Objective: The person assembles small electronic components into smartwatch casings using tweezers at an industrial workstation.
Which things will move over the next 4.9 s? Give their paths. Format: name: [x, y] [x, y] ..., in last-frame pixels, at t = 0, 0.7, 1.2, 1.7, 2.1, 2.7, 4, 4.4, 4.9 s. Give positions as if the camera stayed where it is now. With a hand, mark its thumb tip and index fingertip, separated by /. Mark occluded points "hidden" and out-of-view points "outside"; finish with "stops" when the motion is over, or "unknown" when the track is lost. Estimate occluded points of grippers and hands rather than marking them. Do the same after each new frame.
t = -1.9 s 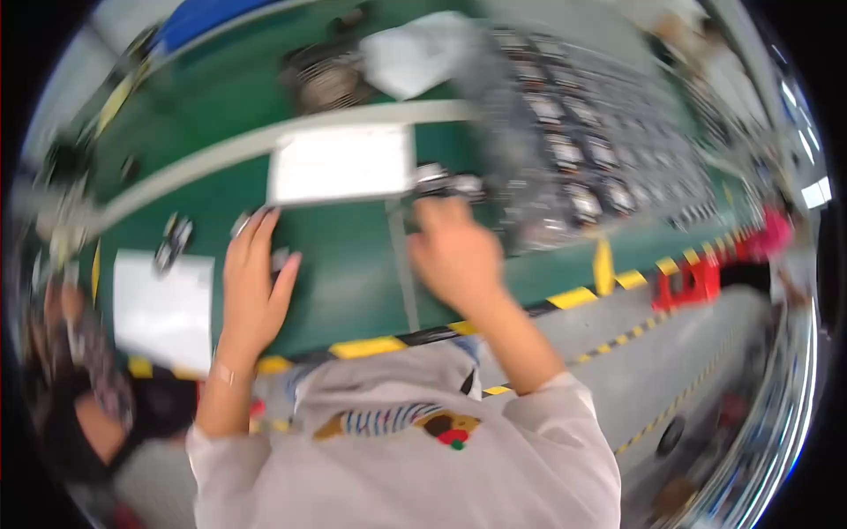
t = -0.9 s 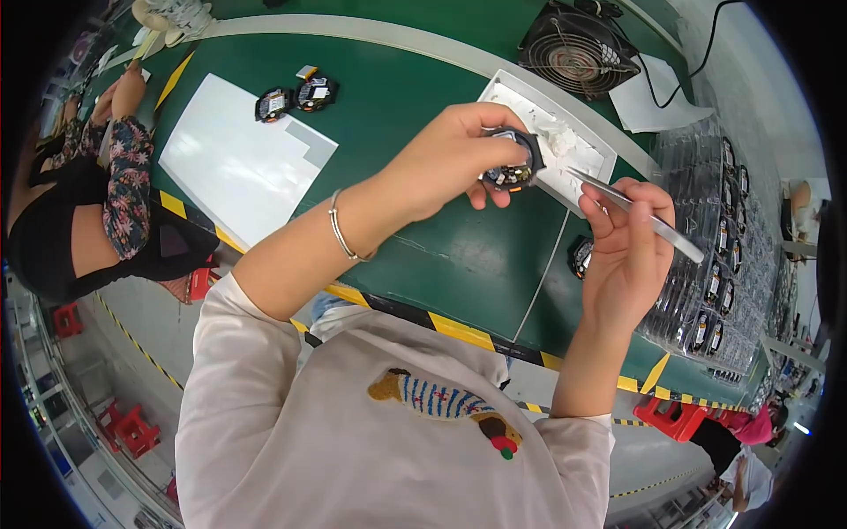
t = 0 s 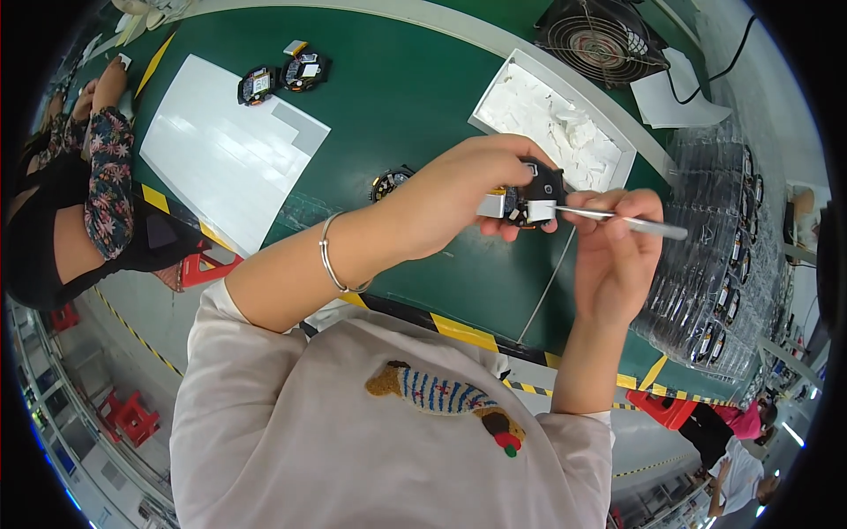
metal tweezers: [622, 221] [523, 218] [595, 200] [589, 194] [598, 201] [574, 179] [643, 169] [614, 218] [615, 242]
black smartwatch casing: [532, 193] [505, 162] [509, 177] [528, 176] [533, 185] [537, 181] [569, 236] stops
black smartwatch casing: [392, 185] [392, 185] [392, 185] [392, 185] [392, 185] [392, 185] [496, 166] [511, 178] [540, 167]
left hand: [524, 169]/[556, 186] [492, 164]/[528, 144] [503, 174]/[518, 168] [513, 184]/[531, 161] [527, 215]/[532, 184] [526, 201]/[525, 177] [493, 175]/[502, 149] [523, 164]/[536, 159] [518, 161]/[541, 153]
right hand: [617, 221]/[618, 207] [500, 201]/[516, 182] [524, 190]/[540, 196] [527, 183]/[545, 196] [538, 187]/[548, 194] [533, 176]/[534, 198] [607, 167]/[595, 173] [601, 206]/[616, 189] [592, 214]/[607, 203]

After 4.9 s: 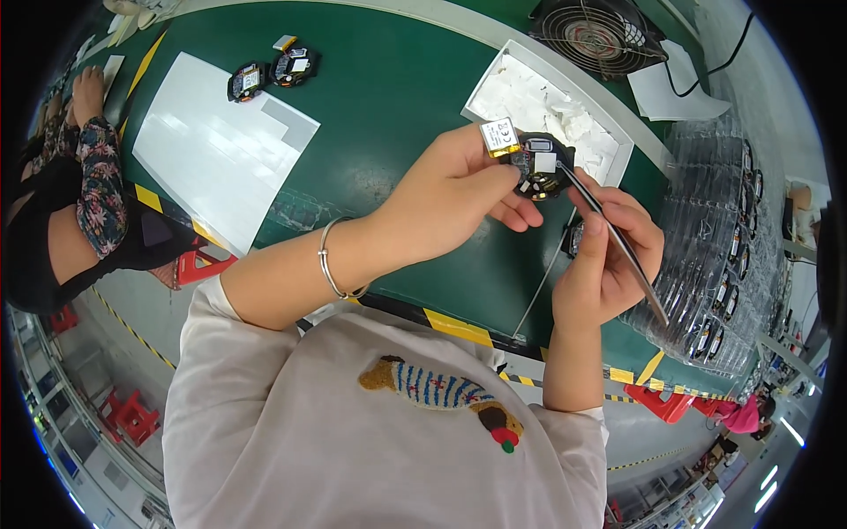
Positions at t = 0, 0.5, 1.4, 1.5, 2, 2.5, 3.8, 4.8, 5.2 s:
metal tweezers: [615, 242] [615, 224] [553, 207] [542, 185] [590, 220] [573, 177] [571, 171] [652, 193] [593, 224]
black smartwatch casing: [540, 167] [529, 183] [504, 177] [509, 171] [518, 170] [510, 186] [527, 203] [551, 230] [551, 230]
black smartwatch casing: [294, 65] [294, 65] [294, 65] [294, 65] [294, 65] [294, 65] [294, 65] [453, 89] [508, 158]
left hand: [518, 161]/[541, 153] [529, 177]/[549, 175] [504, 169]/[520, 173] [504, 163]/[522, 157] [511, 167]/[535, 147] [505, 185]/[512, 172] [507, 230]/[490, 209] [460, 71]/[481, 70] [516, 150]/[531, 140]
right hand: [592, 214]/[607, 203] [594, 211]/[600, 201] [526, 187]/[533, 169] [527, 182]/[540, 174] [529, 178]/[537, 183] [521, 185]/[532, 178] [513, 207]/[536, 212] [660, 176]/[622, 170] [558, 200]/[576, 187]

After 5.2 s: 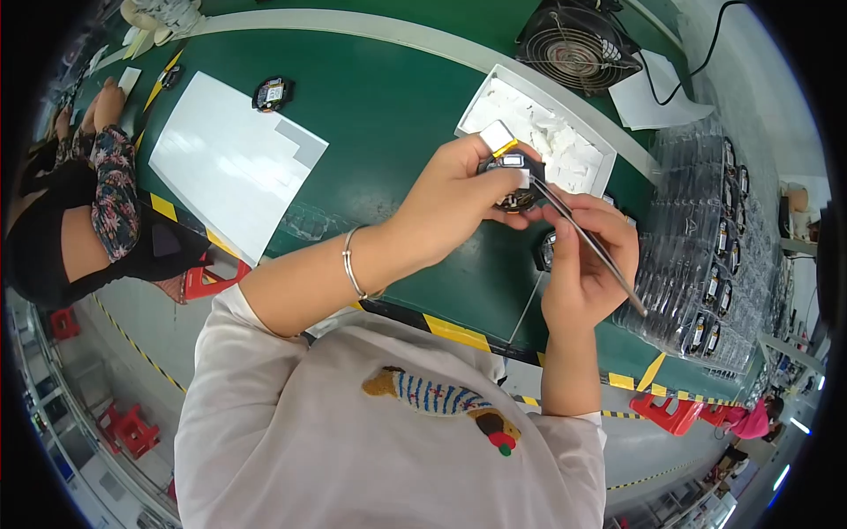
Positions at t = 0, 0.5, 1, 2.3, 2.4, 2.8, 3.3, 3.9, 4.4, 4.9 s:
metal tweezers: [590, 246] [591, 252] [606, 222] [535, 198] [535, 195] [581, 201] [571, 193] [589, 228] [569, 193] [571, 190]
left hand: [521, 174]/[536, 165] [512, 184]/[537, 160] [506, 174]/[536, 165] [508, 191]/[537, 166] [507, 189]/[535, 165] [503, 186]/[529, 164] [501, 184]/[527, 159] [515, 184]/[534, 171] [515, 203]/[526, 192] [517, 214]/[497, 200]
right hand: [558, 222]/[575, 211] [569, 224]/[590, 217] [589, 215]/[602, 204] [529, 213]/[534, 191] [530, 213]/[535, 191] [525, 205]/[539, 189] [515, 205]/[525, 203] [533, 200]/[543, 205] [526, 197]/[537, 194] [527, 197]/[529, 190]

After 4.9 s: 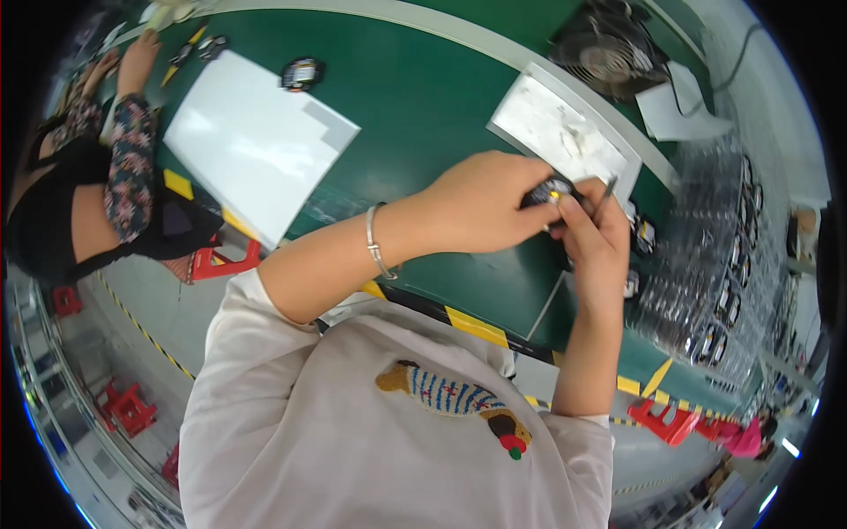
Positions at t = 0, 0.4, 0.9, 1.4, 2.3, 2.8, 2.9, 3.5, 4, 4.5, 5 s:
metal tweezers: [603, 197] [593, 215] [598, 198] [586, 192] [587, 216] [544, 284] [543, 302] stops
black smartwatch casing: hidden hidden hidden hidden [624, 255] [624, 255] [624, 259] [634, 304] [623, 290] [614, 285] [619, 283]
black smartwatch casing: [552, 198] [552, 227] [552, 227] [552, 227] [552, 227] [552, 227] [552, 227] [559, 233] [571, 243] [655, 273] [721, 302]
black smartwatch casing: [302, 74] [307, 75] [492, 159] [561, 180] [541, 220] [481, 214] [483, 221] [557, 223] [570, 235] [656, 267] [723, 298]
black smartwatch casing: [630, 284] [630, 284] [630, 284] [630, 284] [630, 284] [630, 284] [630, 284] [630, 284] [620, 293] [609, 284] [608, 279]
left hand: [553, 216]/[534, 200] [307, 63]/[294, 57] [486, 155]/[500, 138] [560, 190]/[576, 160] [539, 236]/[532, 219] [486, 223]/[489, 190] [490, 235]/[499, 194] [551, 251]/[561, 217] [558, 256]/[570, 221] [571, 291]/[583, 271] [548, 272]/[578, 248]
right hand: [563, 200]/[564, 193] [574, 235]/[590, 228] [564, 212]/[572, 201] [593, 209]/[595, 207] [543, 226]/[561, 239] [567, 305]/[579, 286] [602, 281]/[621, 260] [632, 322]/[657, 287] [628, 296]/[631, 270] [624, 295]/[643, 253] [607, 294]/[632, 267]

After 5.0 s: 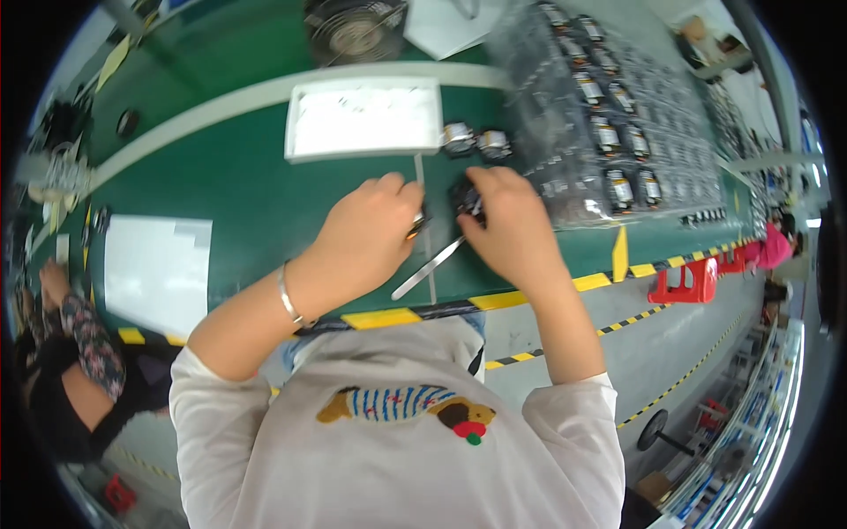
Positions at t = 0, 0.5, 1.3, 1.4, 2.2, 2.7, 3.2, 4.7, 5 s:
white sticker sheet: [156, 275] [156, 275] [156, 275] [156, 275] [156, 275] [156, 275] [156, 275] [216, 270] [286, 251]
black smartwatch casing: [467, 198] [694, 192] [694, 189] [694, 189] [692, 187] [691, 185] hidden hidden hidden
black smartwatch casing: [416, 222] [671, 125] [655, 145] [655, 145] [655, 145] [655, 145] [655, 145] hidden hidden
black smartwatch casing: [595, 136] [673, 120] [642, 110] [642, 110] [642, 110] [642, 110] [642, 110] hidden hidden
black smartwatch casing: [593, 131] [674, 116] [651, 89] [664, 95] [628, 75] [628, 75] [628, 75] hidden hidden
black smartwatch casing: [466, 202] [682, 190] [666, 188] [666, 188] [666, 188] [666, 188] [666, 188] hidden hidden
black smartwatch casing: [458, 138] [458, 138] [458, 138] [458, 138] [458, 138] [453, 148] [622, 37] hidden hidden
black smartwatch casing: [494, 144] [494, 144] [494, 144] [494, 144] [494, 144] [609, 147] [687, 158] hidden hidden
left hand: [403, 235]/[412, 197] [657, 145]/[657, 103] [649, 112]/[641, 82] [658, 110]/[649, 82] [519, 84]/[508, 54] [448, 156]/[453, 124] [604, 33]/[643, 26] [268, 313]/[238, 262] [297, 264]/[284, 228]
right hand: [475, 216]/[477, 176] [691, 215]/[686, 171] [682, 192]/[688, 182] [683, 190]/[690, 182] [641, 170]/[661, 128] [474, 176]/[482, 144] [679, 151]/[692, 144] [396, 240]/[377, 224] [388, 265]/[377, 212]

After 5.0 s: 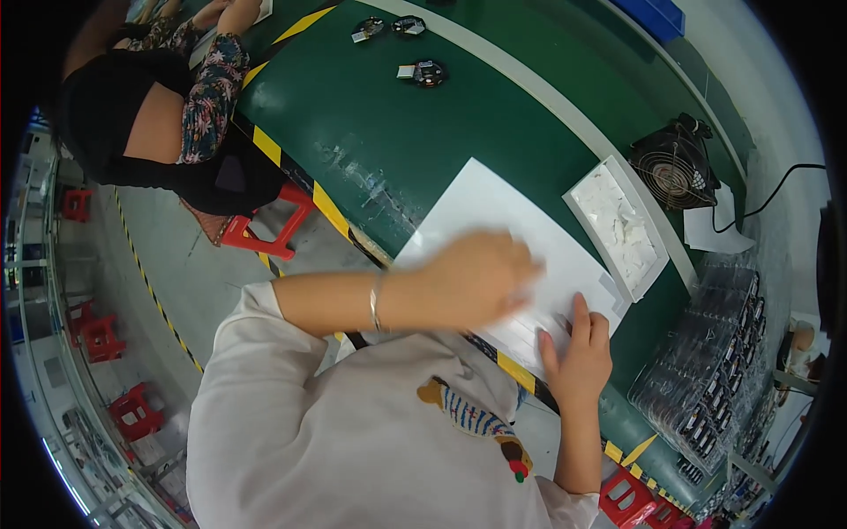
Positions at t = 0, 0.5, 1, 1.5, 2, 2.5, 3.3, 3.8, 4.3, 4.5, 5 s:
metal tweezers: hidden hidden [647, 351] [637, 331] [635, 334] [631, 342] [632, 329] [624, 338] [629, 342] [620, 338] [621, 343]
white sticker sheet: [510, 258] [521, 273] stops
black smartwatch casing: [427, 73] [464, 94] [590, 319] [578, 325] [579, 319] [579, 319] [612, 276] [607, 277] [609, 275] [616, 272] [617, 276]
left hand: [513, 278]/[531, 246] [460, 90]/[449, 82] [574, 323]/[586, 312] [556, 330]/[594, 297] [556, 329]/[595, 290] [557, 329]/[594, 290] [586, 295]/[609, 278] [591, 288]/[596, 290] [597, 282]/[593, 289] [599, 270]/[602, 282] [598, 265]/[606, 283]
right hand: [548, 335]/[581, 299] [547, 326]/[576, 290] [673, 349]/[653, 341] [633, 320]/[638, 316] [631, 327]/[635, 322] [626, 326]/[628, 321] [634, 314]/[634, 312] [620, 322]/[627, 318] [630, 335]/[638, 331] [611, 323]/[627, 322] [612, 325]/[627, 325]

